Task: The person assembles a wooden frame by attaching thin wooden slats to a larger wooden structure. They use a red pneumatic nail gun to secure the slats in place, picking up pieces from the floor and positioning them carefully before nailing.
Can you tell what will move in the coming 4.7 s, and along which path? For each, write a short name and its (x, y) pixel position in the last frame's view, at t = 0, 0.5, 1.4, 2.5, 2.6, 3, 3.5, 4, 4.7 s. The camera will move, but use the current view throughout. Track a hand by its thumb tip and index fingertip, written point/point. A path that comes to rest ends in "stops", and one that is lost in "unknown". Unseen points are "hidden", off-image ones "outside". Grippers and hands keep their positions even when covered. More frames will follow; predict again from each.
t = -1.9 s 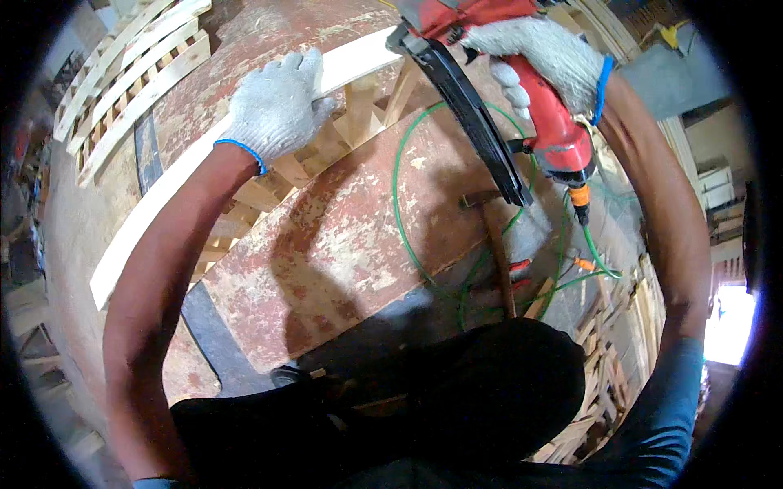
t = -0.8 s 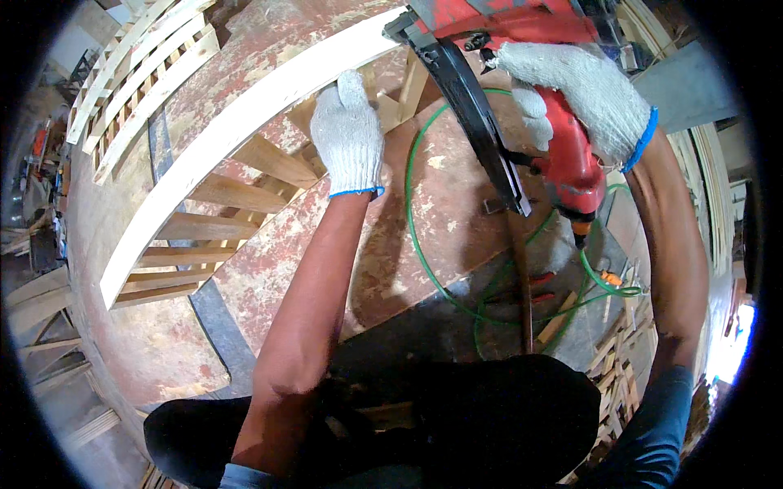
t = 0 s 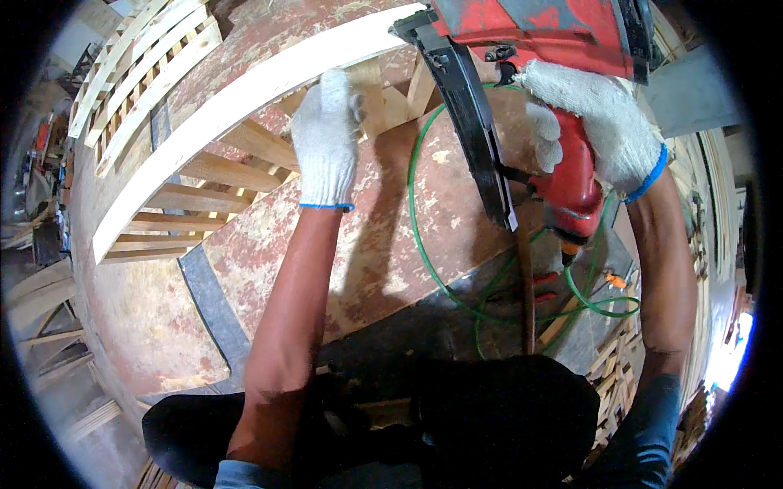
red pneumatic nail gun: (532, 92) (550, 111) (368, 67) (197, 122) (198, 124) (263, 88) (238, 89) (154, 161) (71, 362)
slatted wooden frame: (259, 141) (254, 149) (246, 149) (241, 162) (239, 162) (245, 162) (247, 165) stops
left hand: (326, 69)/(351, 93) (307, 65)/(351, 87) (314, 69)/(355, 100) (350, 74)/(353, 88) (351, 72)/(348, 83) (356, 87)/(351, 78) (364, 94)/(356, 82) (375, 100)/(354, 72) (348, 76)/(378, 103)
right hand: (530, 73)/(526, 97) (539, 77)/(543, 111) (545, 56)/(547, 85) (521, 3)/(565, 53) (519, 4)/(555, 48) outside/(569, 50) outside/(561, 32) outside/(538, 29) (494, 29)/(529, 70)

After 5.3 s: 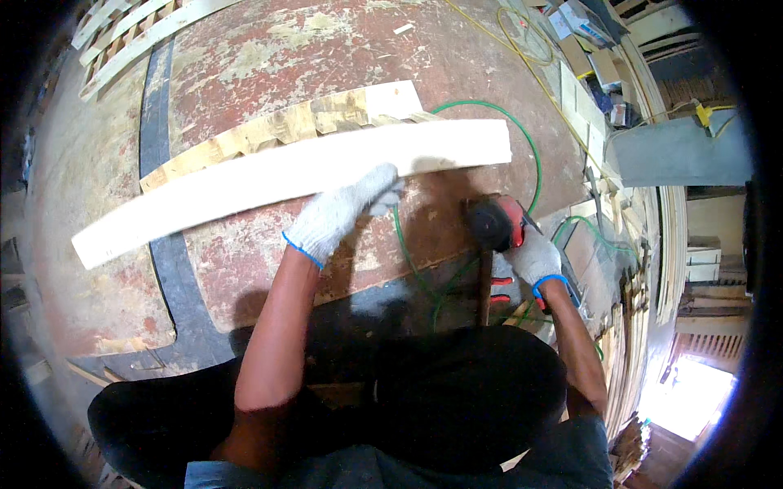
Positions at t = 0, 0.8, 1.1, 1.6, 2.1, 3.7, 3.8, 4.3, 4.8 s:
red pneumatic nail gun: (508, 230) (496, 249) (496, 249) (496, 249) (496, 249) (496, 249) (496, 249) (496, 249) hidden
slatted wooden frame: (300, 153) (285, 202) (301, 161) (275, 100) (257, 113) (270, 119) (272, 123) (289, 125) (289, 125)
left hand: (389, 170)/(395, 171) (390, 240)/(408, 235) (406, 248)/(409, 235) (198, 137)/(222, 150) (150, 251)/(151, 243) (214, 103)/(201, 103) (215, 104)/(202, 105) (164, 187)/(151, 178) (213, 443)/(212, 445)
right hand: (504, 247)/(523, 232) (468, 180)/(462, 185) (487, 213)/(480, 212) (310, 255)/(302, 263) (369, 184)/(371, 190) (356, 199)/(373, 185) (353, 196)/(370, 184) (406, 148)/(407, 140) (301, 250)/(291, 242)

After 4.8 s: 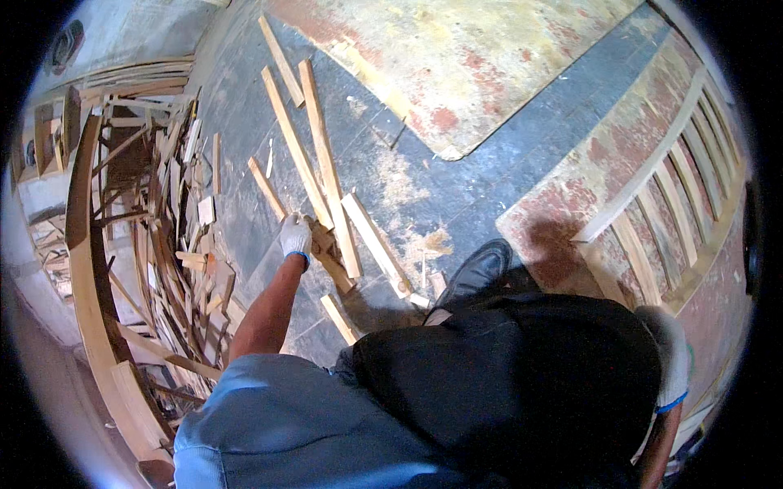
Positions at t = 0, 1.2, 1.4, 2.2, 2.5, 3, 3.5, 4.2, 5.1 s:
wooden slat with dark bark edge: (325, 259) (323, 254) (323, 253) (335, 208) (300, 256) (327, 304) (342, 229) (387, 174) (375, 171)
yellowish wooden slat: (340, 320) (340, 320) (340, 320) (340, 320) (340, 320) (348, 325) (427, 149) stops
left hand: (302, 219)/(296, 216) (323, 243)/(319, 248) (319, 243)/(319, 246) (322, 185)/(350, 186) (301, 240)/(308, 250) (340, 302)/(327, 303) (351, 216)/(353, 220) (402, 160)/(402, 165) (301, 208)/(297, 215)
right hand: (642, 332)/(643, 317) (660, 314)/(656, 309) (661, 315)/(657, 312) (666, 315)/(662, 309) (670, 317)/(663, 311) (672, 309)/(667, 306) (675, 323)/(670, 319) (675, 318)/(670, 315) (671, 317)/(665, 313)

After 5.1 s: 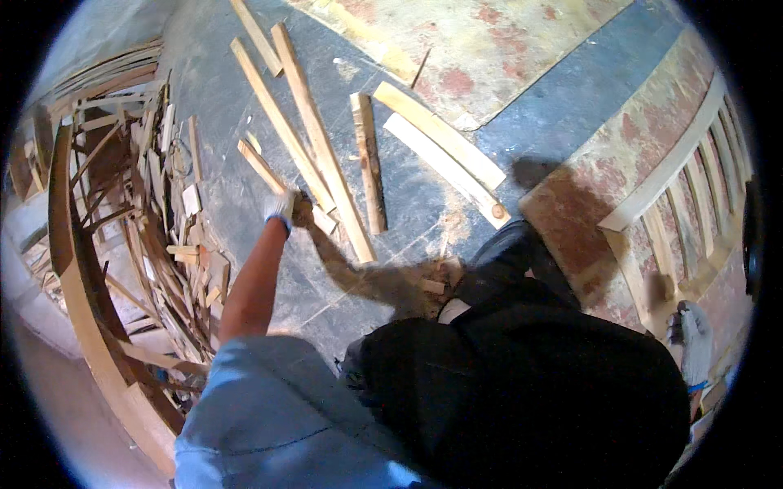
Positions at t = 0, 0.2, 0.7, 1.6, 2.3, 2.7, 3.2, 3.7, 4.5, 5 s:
pale wooden slat with a knot: (448, 167) (448, 167) (445, 169) (444, 171) (475, 133) (626, 224) (620, 245) (616, 233) (619, 220) (614, 217)
short wooden stick: (264, 169) (289, 167) (304, 178) (304, 178) (304, 178) (304, 178) (304, 178) (304, 178) hidden hidden
left hand: (293, 187)/(290, 195) (325, 197)/(319, 194) (453, 205)/(470, 188) (458, 184)/(466, 162) (505, 118)/(511, 129) (652, 275)/(659, 253) (647, 298)/(647, 268) (645, 292)/(646, 262) (643, 281)/(646, 252) (637, 276)/(644, 248)
right hand: (688, 313)/(682, 307) (685, 312)/(680, 308) (688, 332)/(683, 329) (685, 325)/(678, 324) (672, 313)/(676, 311) (666, 307)/(656, 294) (664, 335)/(658, 315) (662, 316)/(655, 302) (662, 272)/(644, 287) (655, 278)/(647, 281)

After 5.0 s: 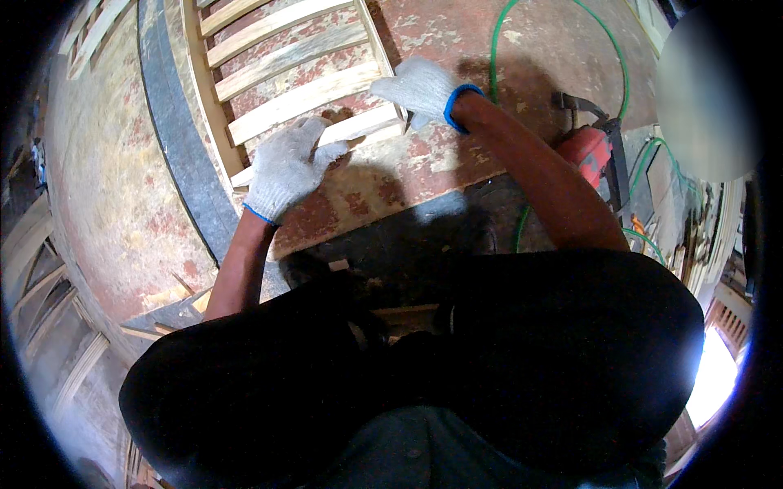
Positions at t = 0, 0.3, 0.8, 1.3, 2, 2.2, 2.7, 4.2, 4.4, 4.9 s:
red pneumatic nail gun: (590, 159) (590, 159) (590, 159) (590, 159) (590, 159) (590, 159) (585, 174) (590, 165) (619, 147) (595, 133)
left hand: (345, 148)/(326, 126) (346, 146)/(324, 127) (401, 127)/(388, 113) (401, 129)/(388, 112) (402, 126)/(376, 111) (403, 122)/(379, 114) (398, 129)/(380, 106) (335, 149)/(311, 127) (345, 146)/(323, 123) (351, 147)/(328, 128)
right hand: (370, 104)/(397, 101) (366, 93)/(399, 100) (415, 94)/(402, 105) (407, 92)/(398, 107) (403, 113)/(396, 116) (398, 110)/(395, 112) (573, 158)/(578, 141) (592, 182)/(580, 157) (581, 175)/(566, 156) (580, 144)/(564, 140)

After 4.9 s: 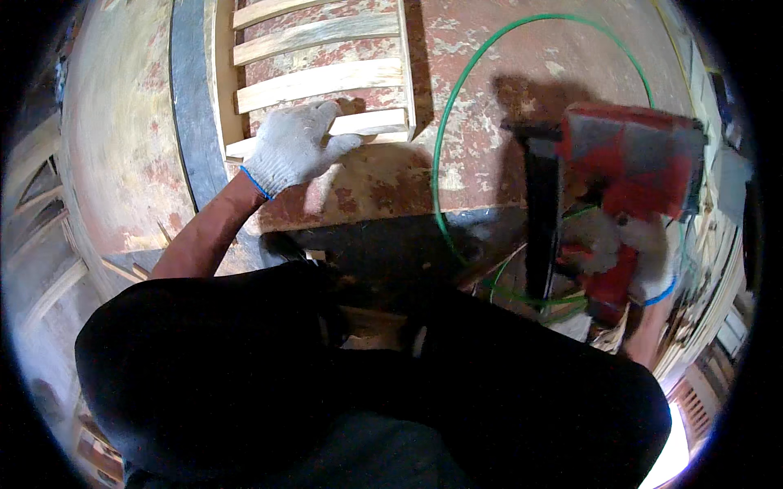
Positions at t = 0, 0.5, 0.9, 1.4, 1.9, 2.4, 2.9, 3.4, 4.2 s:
red pneumatic nail gun: (612, 196) (588, 137) (582, 148) (594, 170) (550, 182) (527, 183) (523, 183) stops
left hand: (353, 142)/(336, 117) (419, 141)/(390, 116) (419, 143)/(390, 122) (370, 144)/(367, 101) (338, 144)/(323, 122) (406, 143)/(381, 125) (420, 138)/(382, 120) (403, 118)/(403, 102) (394, 123)/(383, 126)
right hand: (592, 204)/(577, 193) (600, 137)/(595, 146) (592, 141)/(588, 143) (614, 163)/(608, 186) (578, 192)/(567, 218) (549, 196)/(530, 209) (546, 198)/(518, 188) (547, 194)/(522, 194) (542, 190)/(537, 226)

